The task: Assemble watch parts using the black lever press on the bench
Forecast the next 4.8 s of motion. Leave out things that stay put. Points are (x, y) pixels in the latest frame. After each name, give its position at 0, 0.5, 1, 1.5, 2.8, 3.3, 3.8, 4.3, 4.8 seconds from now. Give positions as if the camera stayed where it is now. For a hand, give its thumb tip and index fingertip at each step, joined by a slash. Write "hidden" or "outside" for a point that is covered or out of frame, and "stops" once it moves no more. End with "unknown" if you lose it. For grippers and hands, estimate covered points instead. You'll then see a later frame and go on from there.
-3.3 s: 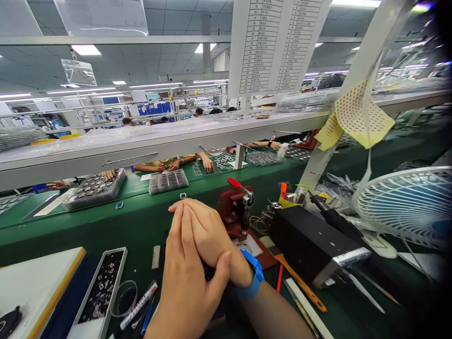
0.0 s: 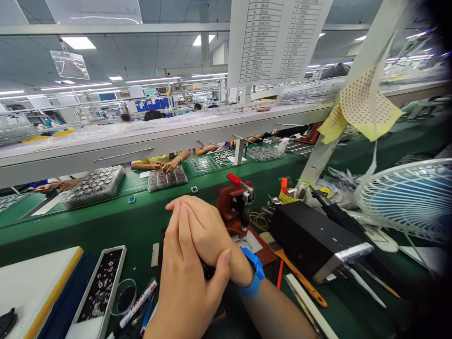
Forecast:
left hand: (273, 248)/(238, 207) (279, 264)/(247, 217) (291, 293)/(278, 240) (278, 272)/(245, 215) (267, 265)/(239, 213) (259, 240)/(239, 208) (272, 259)/(238, 210) (256, 232)/(234, 202) (266, 273)/(241, 218)
right hand: (237, 209)/(222, 212) (236, 213)/(217, 210) (238, 228)/(228, 204) (227, 225)/(224, 190) (228, 228)/(219, 191) (233, 216)/(224, 211) (231, 220)/(222, 192) (232, 207)/(230, 220) (234, 225)/(221, 203)

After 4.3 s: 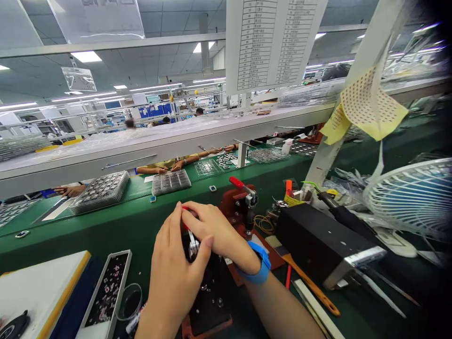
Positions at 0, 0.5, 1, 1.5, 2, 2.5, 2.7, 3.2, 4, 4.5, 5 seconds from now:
left hand: (259, 236)/(237, 206) (268, 276)/(243, 222) (269, 273)/(241, 217) (271, 274)/(243, 218) (270, 268)/(246, 216) (261, 259)/(243, 213) (262, 261)/(245, 213) (262, 242)/(242, 205) (259, 240)/(242, 207) (271, 262)/(245, 209) (257, 246)/(240, 207)
right hand: (235, 211)/(234, 225) (236, 229)/(224, 208) (237, 224)/(225, 208) (239, 224)/(226, 204) (241, 224)/(228, 196) (238, 218)/(231, 185) (240, 217)/(231, 183) (237, 211)/(226, 211) (239, 208)/(234, 220) (242, 212)/(226, 198) (235, 210)/(227, 207)

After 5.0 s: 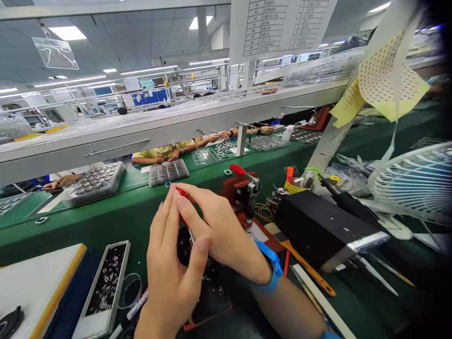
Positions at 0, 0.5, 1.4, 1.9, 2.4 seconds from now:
left hand: (256, 239)/(237, 197) (250, 225)/(239, 198) (242, 226)/(239, 201) (244, 225)/(237, 197) unknown
right hand: (231, 200)/(223, 197) (231, 199)/(232, 213) (234, 217)/(226, 205) (223, 216)/(226, 222) (227, 193)/(247, 223)

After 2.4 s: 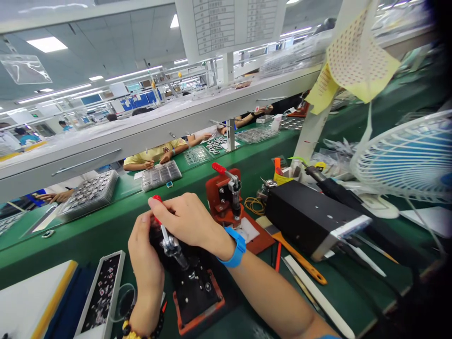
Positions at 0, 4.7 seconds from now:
right hand: (201, 202)/(226, 229) (251, 225)/(245, 218)

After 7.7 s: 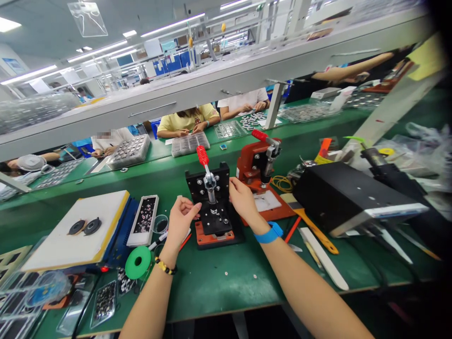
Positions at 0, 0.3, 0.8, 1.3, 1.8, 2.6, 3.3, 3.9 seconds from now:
metal tweezers: hidden (192, 207) (189, 203) (200, 206) (201, 207) (201, 209) (203, 205) (205, 205)
left hand: (257, 206)/(246, 208) (239, 203)/(239, 202) (240, 199)/(236, 196) (253, 208)/(251, 205) (256, 207)/(251, 206) (256, 208)/(246, 206) (254, 202)/(247, 211) (254, 203)/(249, 221)

